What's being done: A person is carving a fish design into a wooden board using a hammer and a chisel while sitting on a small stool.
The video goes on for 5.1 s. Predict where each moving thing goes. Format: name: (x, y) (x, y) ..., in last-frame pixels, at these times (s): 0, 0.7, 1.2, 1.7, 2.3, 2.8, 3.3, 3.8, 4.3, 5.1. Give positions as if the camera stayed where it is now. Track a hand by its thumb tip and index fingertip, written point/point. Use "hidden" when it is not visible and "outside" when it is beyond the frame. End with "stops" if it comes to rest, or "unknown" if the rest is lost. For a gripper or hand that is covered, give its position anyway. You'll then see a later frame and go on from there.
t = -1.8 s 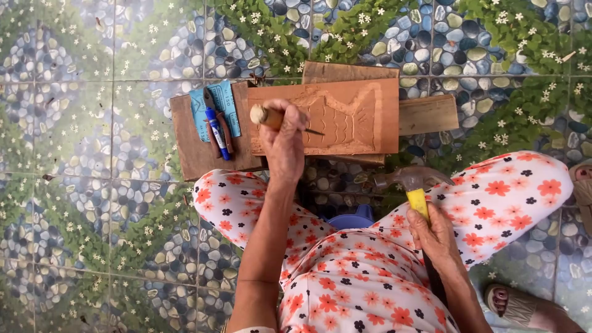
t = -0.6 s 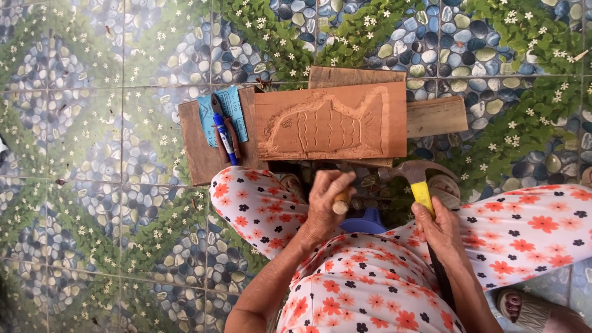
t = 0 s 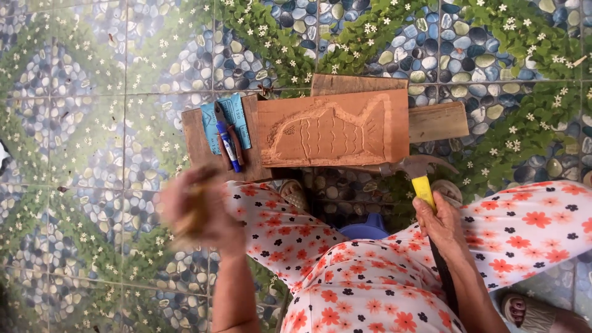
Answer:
wooden-handled chisel: (192, 211) (216, 202) (366, 182) (364, 177) (329, 153) (336, 156) (339, 162) (340, 162) (350, 165) (351, 162)
claw hammer with yellow and black handle: (426, 201) (434, 202) (438, 209) (419, 194) (415, 194) (415, 194) (420, 198) (429, 214) (405, 241) (405, 237)
left hand: (177, 240)/(196, 173) (241, 171)/(231, 166) (381, 198)/(377, 181) (375, 197)/(374, 176) (339, 146)/(326, 148) (346, 149)/(331, 155) (350, 155)/(338, 156) (351, 157)/(339, 157) (362, 160)/(348, 159) (363, 157)/(350, 157)
right hand: (416, 202)/(415, 201) (423, 199)/(425, 213) (429, 205)/(429, 217) (408, 192)/(410, 198) (405, 193)/(406, 200) (406, 194)/(408, 204) (411, 202)/(412, 204) (419, 214)/(419, 216) (402, 242)/(403, 226) (391, 235)/(381, 217)

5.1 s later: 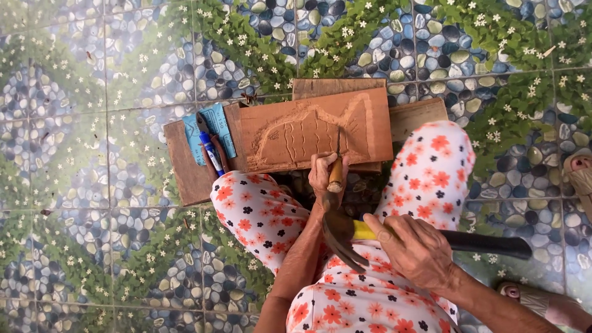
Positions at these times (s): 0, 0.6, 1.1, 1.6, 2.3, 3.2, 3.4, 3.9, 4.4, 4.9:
claw hammer with yellow and black handle: (393, 234) (391, 234) (392, 231) (390, 221) (392, 225) (390, 223) (390, 226) (393, 221) (390, 216) (388, 223)
right hand: (380, 233)/(368, 216) (381, 234)/(371, 217) (385, 230)/(372, 214) (381, 222)/(371, 206) (382, 223)/(370, 208) (379, 228)/(373, 211) (381, 229)/(372, 216) (383, 221)/(372, 205) (382, 215)/(370, 203) (381, 222)/(369, 209)

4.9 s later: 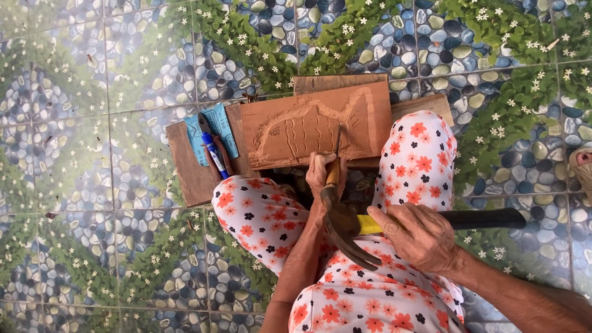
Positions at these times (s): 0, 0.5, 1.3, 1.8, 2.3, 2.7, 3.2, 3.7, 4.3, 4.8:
wooden-handled chisel: (335, 162) (335, 159) (303, 146) (296, 108) (297, 100) (251, 111) (241, 120) (259, 137) (273, 152) (284, 154)
claw hammer with yellow and black handle: (391, 223) (394, 216) (457, 189) (441, 192) (436, 189) stops
left hand: (343, 158)/(334, 161) (342, 153)/(336, 156) (314, 145)/(303, 140) (303, 107)/(298, 101) (297, 89)/(294, 96) (237, 100)/(251, 103) (248, 115)/(244, 110) (274, 138)/(264, 133) (288, 153)/(279, 145) (298, 154)/(290, 146)
right hand: (384, 221)/(371, 209) (386, 216)/(370, 202) (446, 186)/(448, 199) (433, 192)/(429, 183) (425, 187)/(423, 180) stops

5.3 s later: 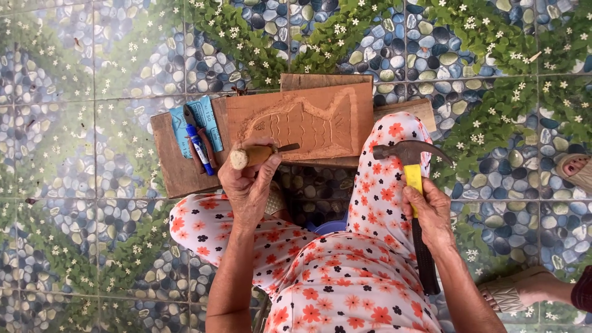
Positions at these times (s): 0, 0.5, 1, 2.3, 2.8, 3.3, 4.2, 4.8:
wooden-handled chisel: (262, 154) (271, 160) (279, 162) (296, 157) (308, 150) (311, 161) (328, 165) (341, 159)
claw hammer with yellow and black handle: (414, 190) (485, 122) (574, 65) (414, 153) (415, 181) (385, 190) (404, 193) (398, 230)
left hand: (278, 154)/(268, 143) (283, 162)/(280, 155) (290, 164)/(286, 156) (302, 154)/(299, 148) (316, 152)/(308, 143) (325, 161)/(310, 151) (333, 170)/(331, 161) (342, 165)/(346, 154)
right hand: (407, 188)/(404, 180) (499, 107)/(475, 95) outside (398, 166)/(398, 142) (403, 197)/(400, 173) (373, 206)/(369, 192) (393, 210)/(390, 189) (391, 245)/(394, 220)

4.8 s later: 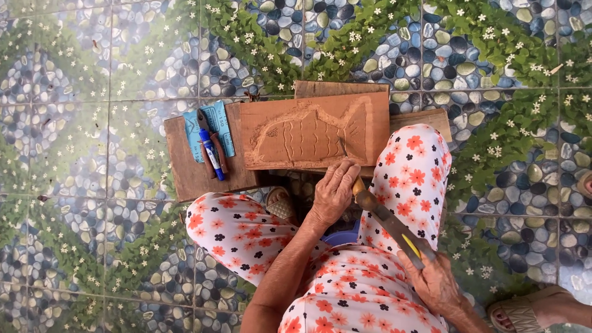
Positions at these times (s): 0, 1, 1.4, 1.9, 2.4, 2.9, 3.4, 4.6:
wooden-handled chisel: (352, 171) (341, 154) (438, 114) (453, 95) (393, 90) (323, 143) (299, 155) (326, 171)
claw hammer with yellow and black handle: (410, 244) (429, 232) (413, 223) (408, 224) (405, 223) (450, 177) (510, 96) (423, 183)
left hand: (353, 177)/(358, 166) (352, 150)/(345, 141) (504, 83)/(484, 43) (507, 71)/(509, 11) (446, 93)/(422, 42) (340, 146)/(326, 127) (309, 156)/(302, 143) (334, 173)/(330, 163)
right hand: (402, 260)/(405, 234) (417, 243)/(416, 235) (404, 235)/(403, 234) (400, 236)/(400, 234) (398, 236)/(398, 235) (444, 187)/(430, 189) (521, 81)/(501, 89) (416, 201)/(404, 196)

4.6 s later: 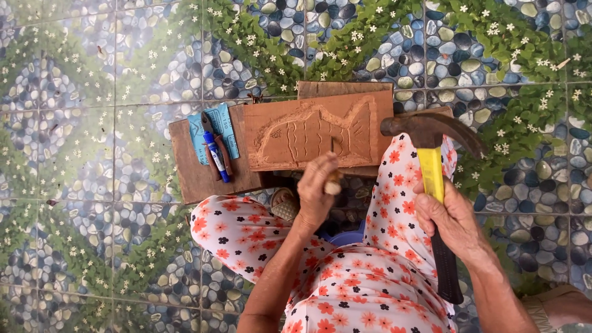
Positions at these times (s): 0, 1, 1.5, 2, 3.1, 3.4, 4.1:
wooden-handled chisel: (333, 169) (354, 170) (355, 169) (353, 169) (349, 176) (346, 174) (343, 171)
claw hammer with yellow and black handle: (432, 180) (432, 228) (424, 241) (434, 230) (486, 120) (481, 120) (522, 162)
left hand: (340, 172)/(337, 161) (364, 176)/(365, 170) (363, 174)/(365, 166) (362, 178)/(363, 167) (359, 183)/(358, 175) (354, 182)/(355, 173) (339, 176)/(351, 165)
right hand: (425, 198)/(412, 194) (421, 241)/(420, 233) (415, 251)/(414, 231) (422, 241)/(421, 231) (482, 132)/(465, 132) (466, 138)/(451, 138) (490, 181)/(468, 175)

